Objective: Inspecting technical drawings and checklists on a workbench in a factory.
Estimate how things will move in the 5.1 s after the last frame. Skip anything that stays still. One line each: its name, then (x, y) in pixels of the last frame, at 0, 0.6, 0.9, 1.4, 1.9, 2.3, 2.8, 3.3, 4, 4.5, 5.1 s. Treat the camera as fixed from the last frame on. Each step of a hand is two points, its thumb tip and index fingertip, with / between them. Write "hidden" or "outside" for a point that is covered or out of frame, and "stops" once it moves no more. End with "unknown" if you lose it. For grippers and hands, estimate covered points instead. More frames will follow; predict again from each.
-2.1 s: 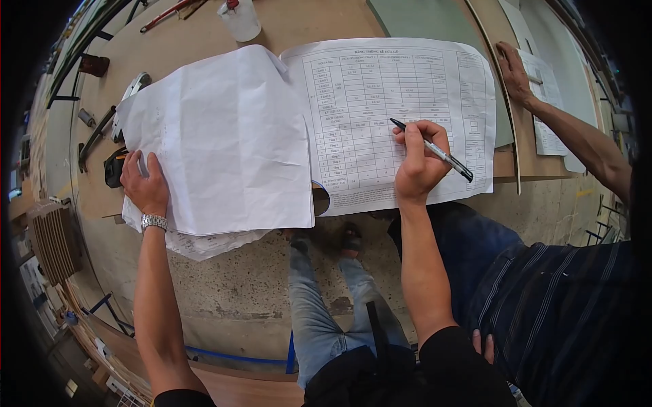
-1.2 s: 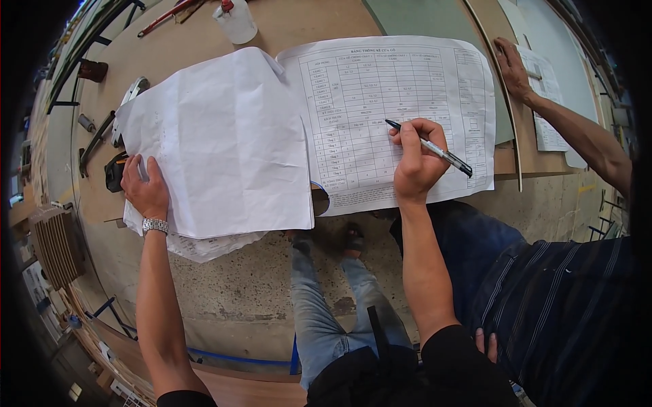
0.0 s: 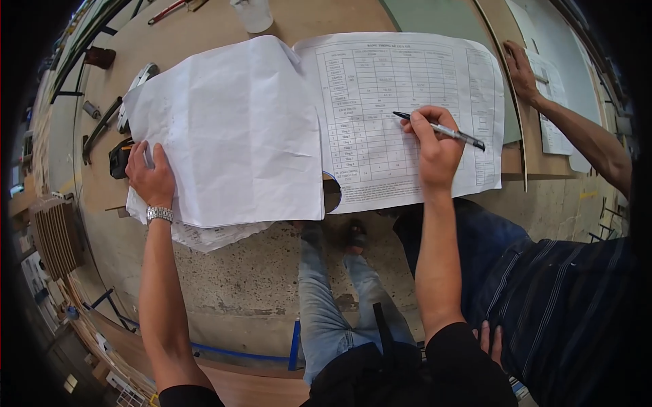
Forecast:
black and silver pen: (440, 129) (449, 139) (440, 138) (448, 143) (444, 140) (440, 141) (439, 142) (424, 144) (418, 144) (434, 143) (440, 144)
right hand: (418, 116)/(418, 116) (419, 125)/(420, 125) (414, 127)/(414, 126) (425, 126)/(421, 127) (419, 128)/(417, 128) (416, 129)/(414, 127) (415, 130)/(413, 125) (404, 138)/(403, 129) (400, 139)/(398, 130) (418, 132)/(414, 129) (423, 134)/(416, 132)

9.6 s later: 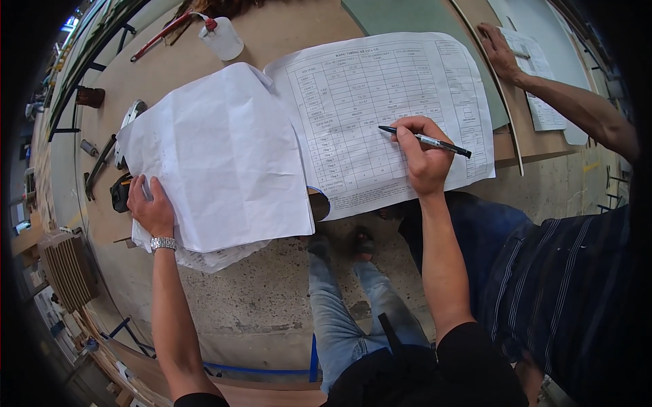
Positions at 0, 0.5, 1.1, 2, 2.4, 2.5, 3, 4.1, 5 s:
right hand: (403, 130)/(400, 128) (395, 140)/(391, 134) (397, 137)/(387, 134) (399, 131)/(397, 132) (399, 132)/(397, 131) (397, 132)/(394, 131) (405, 130)/(399, 127) (399, 134)/(394, 129) (398, 138)/(392, 131)

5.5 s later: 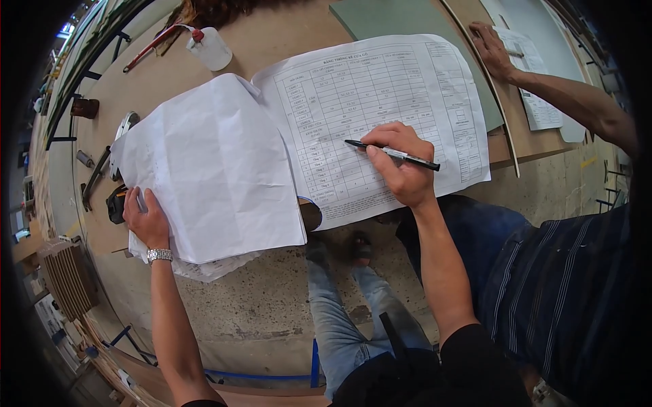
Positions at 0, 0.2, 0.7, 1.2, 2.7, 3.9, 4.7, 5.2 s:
black and silver pen: (392, 154) (391, 154) (410, 150) (408, 149) (414, 150) (395, 153) stops
right hand: (376, 150)/(370, 142) (381, 147)/(375, 141) (394, 141)/(387, 138) (393, 141)/(386, 136) (391, 142)/(389, 137) (374, 151)/(371, 142) (376, 151)/(373, 142) (384, 150)/(379, 142)

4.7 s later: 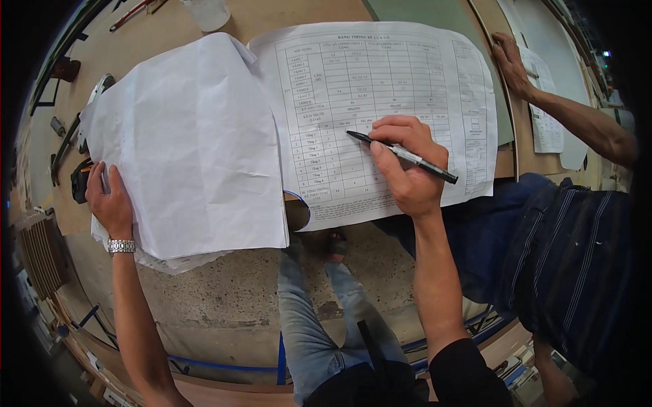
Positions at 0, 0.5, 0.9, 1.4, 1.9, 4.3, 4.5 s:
black and silver pen: (402, 154) (407, 155) (418, 153) (412, 154) (406, 155) (402, 121) (406, 126)
right hand: (382, 148)/(380, 138) (392, 148)/(387, 138) (398, 143)/(392, 136) unknown

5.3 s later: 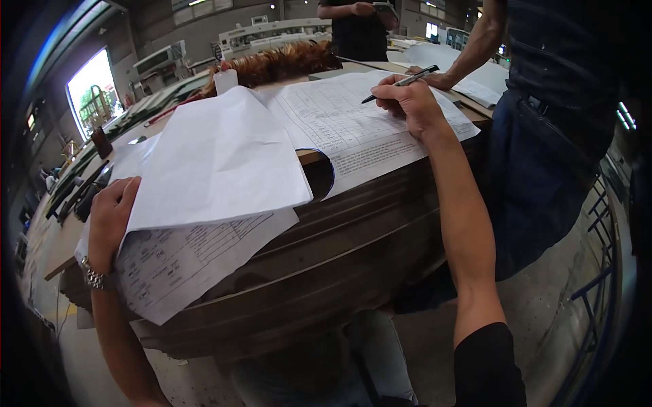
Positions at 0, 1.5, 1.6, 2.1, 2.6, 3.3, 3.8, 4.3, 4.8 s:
black and silver pen: (401, 84) (388, 86) (389, 85) (395, 84) (394, 83) (392, 84) (391, 86) (388, 86) (377, 92)
right hand: (374, 88)/(373, 90) (364, 99)/(366, 100) (364, 100)/(365, 101) (368, 92)/(369, 94) (370, 89)/(371, 94) (367, 94)/(368, 95) (368, 92)/(367, 95) (367, 92)/(365, 97) (356, 101)/(349, 103)

